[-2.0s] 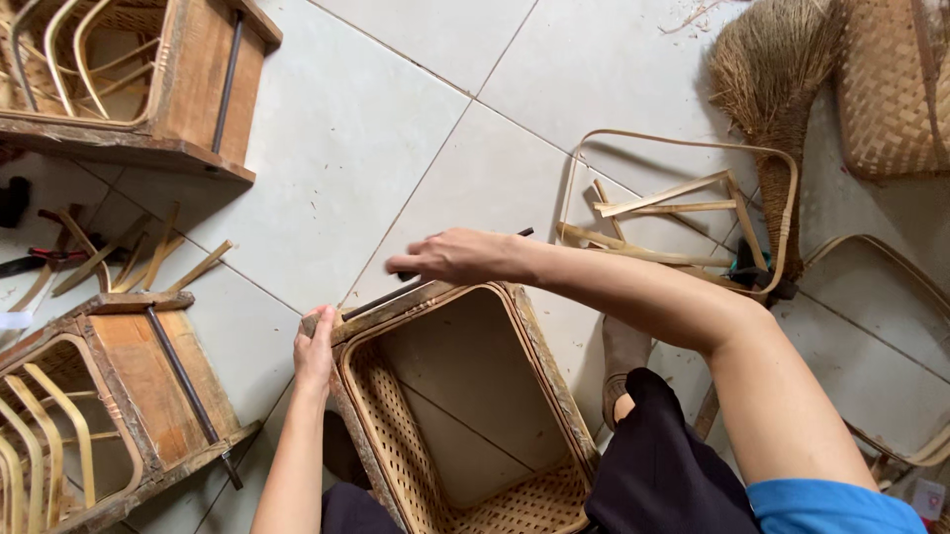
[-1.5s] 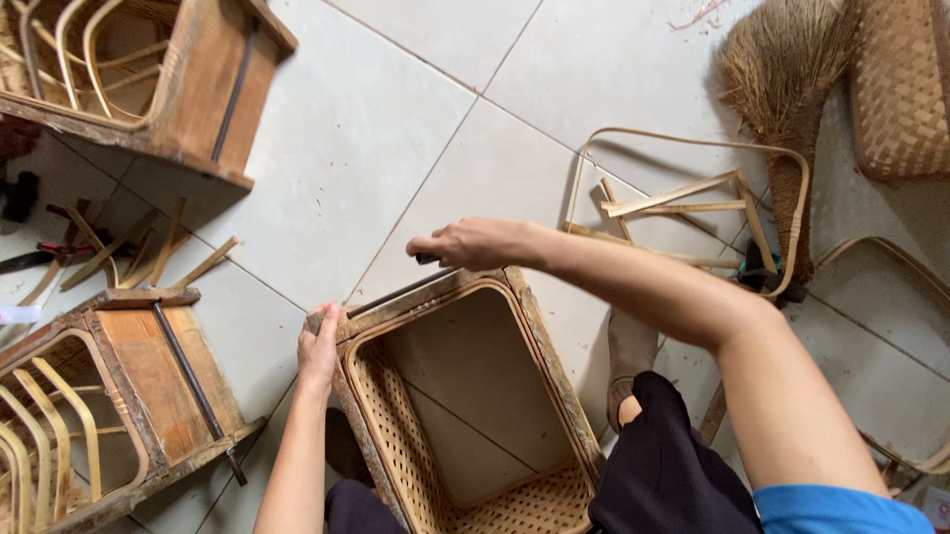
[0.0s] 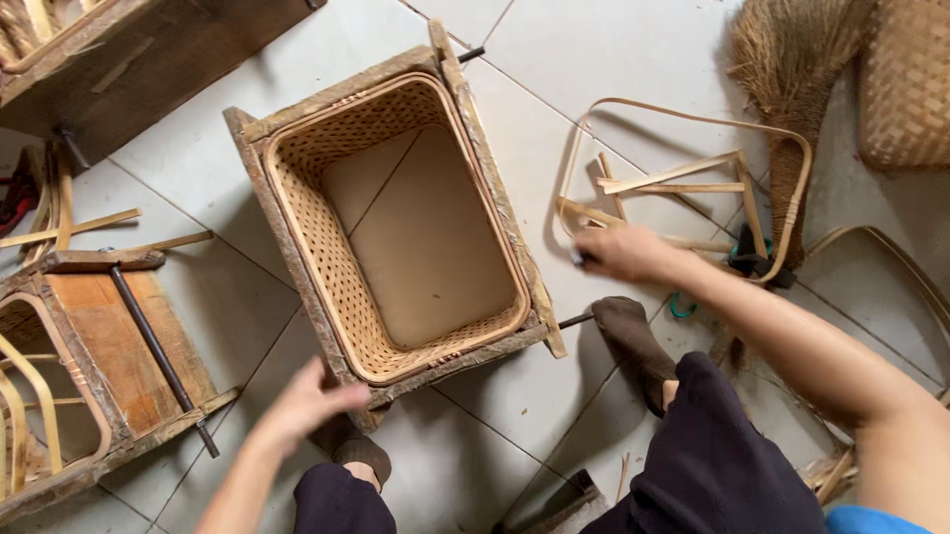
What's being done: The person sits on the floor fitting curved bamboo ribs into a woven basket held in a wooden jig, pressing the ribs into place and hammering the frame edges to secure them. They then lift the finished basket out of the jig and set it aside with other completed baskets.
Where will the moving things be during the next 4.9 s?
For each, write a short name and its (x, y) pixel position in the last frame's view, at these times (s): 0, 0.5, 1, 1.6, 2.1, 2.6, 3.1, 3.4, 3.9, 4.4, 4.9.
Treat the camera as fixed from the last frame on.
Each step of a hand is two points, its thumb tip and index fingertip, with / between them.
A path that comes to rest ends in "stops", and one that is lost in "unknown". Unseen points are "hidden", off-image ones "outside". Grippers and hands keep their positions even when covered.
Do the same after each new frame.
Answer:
wooden jig frame with bolts: (395, 230) (364, 231) (361, 226) (355, 227) (355, 226) (357, 226) (364, 212) stops
woven bamboo basket: (395, 230) (363, 233) (360, 230) (354, 230) (354, 230) (356, 228) (363, 215) stops
metal socket wrench with black handle: (583, 258) (539, 333) hidden hidden hidden hidden hidden hidden hidden hidden hidden
left hand: (366, 384)/(355, 348) (363, 414)/(359, 406) (356, 412)/(353, 414) (351, 413)/(344, 403) (351, 412)/(346, 402) (353, 410)/(344, 398) (356, 397)/(346, 395) (356, 398)/(344, 398) (357, 403)/(346, 395) (357, 402)/(344, 396) (360, 396)/(344, 392)
right hand: (579, 264)/(576, 248) (549, 352)/(554, 338) (566, 368)/(549, 333) (555, 341)/(544, 317) (554, 337)/(545, 313) (548, 345)/(541, 317) (534, 315)/(530, 300) (562, 343)/(542, 309) (554, 333)/(541, 304) (560, 324)/(546, 304) (557, 323)/(541, 305)

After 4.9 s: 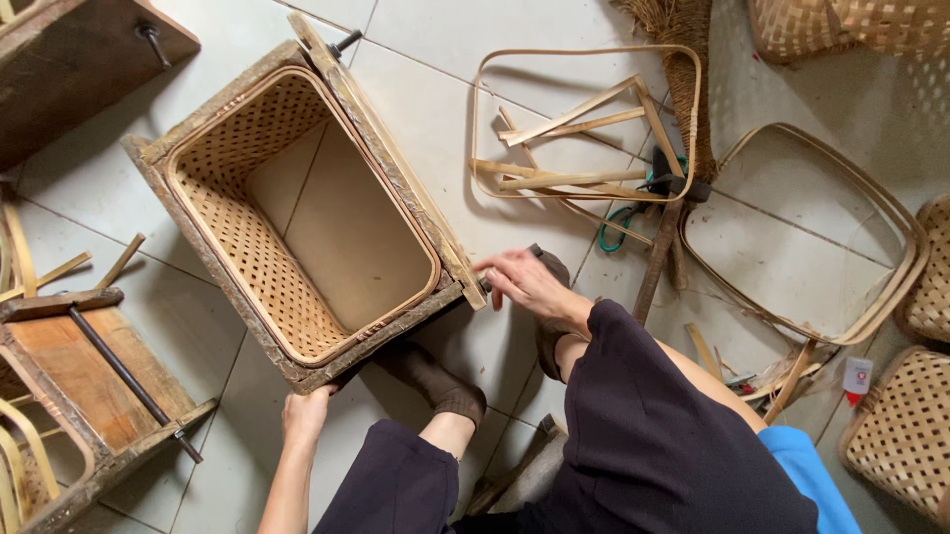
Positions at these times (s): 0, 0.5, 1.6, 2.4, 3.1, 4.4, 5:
wooden jig frame with bolts: (303, 212) (303, 204) (309, 207) (312, 196) (326, 189) (336, 207) (349, 205)
woven bamboo basket: (303, 215) (303, 206) (309, 210) (313, 197) (325, 187) (334, 204) (347, 200)
left hand: (331, 384)/(319, 384) (328, 370)/(312, 370) (335, 376)/(322, 378) (352, 358)/(329, 337) (366, 352)/(330, 323) (382, 364)/(337, 341) (380, 371)/(337, 348)
right hand: (490, 276)/(475, 262) (490, 270)/(473, 248) (499, 257)/(487, 256) (495, 287)/(484, 232) (490, 258)/(484, 228) (505, 280)/(501, 236) (535, 272)/(522, 226)

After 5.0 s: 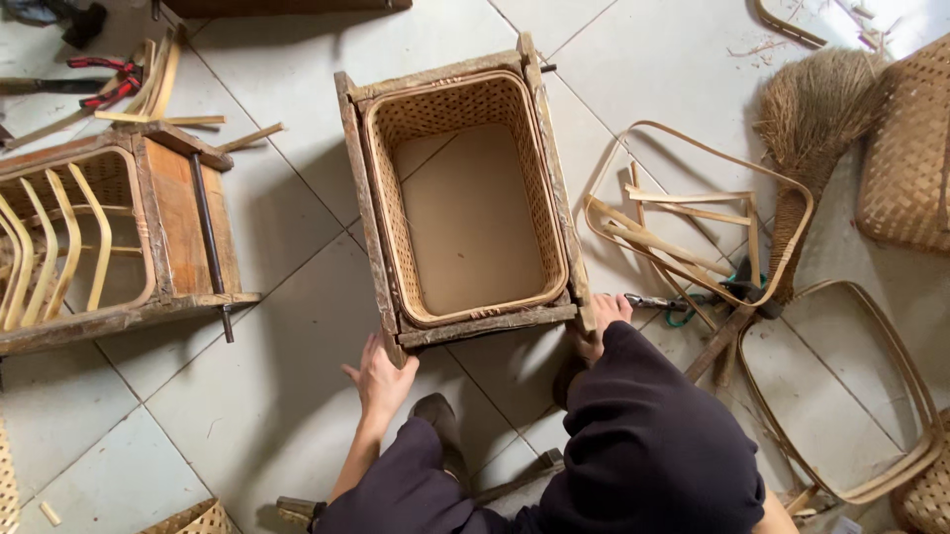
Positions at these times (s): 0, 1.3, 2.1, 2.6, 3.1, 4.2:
left hand: (414, 357)/(385, 320) (465, 287)/(458, 255) (423, 321)/(380, 275) (428, 365)/(401, 334) (429, 369)/(398, 332) (404, 281)/(380, 236)
right hand: (579, 335)/(585, 290) (581, 335)/(593, 298) (512, 315)/(514, 306) (468, 328)/(469, 316) (468, 331)/(468, 319) (565, 214)/(561, 159)

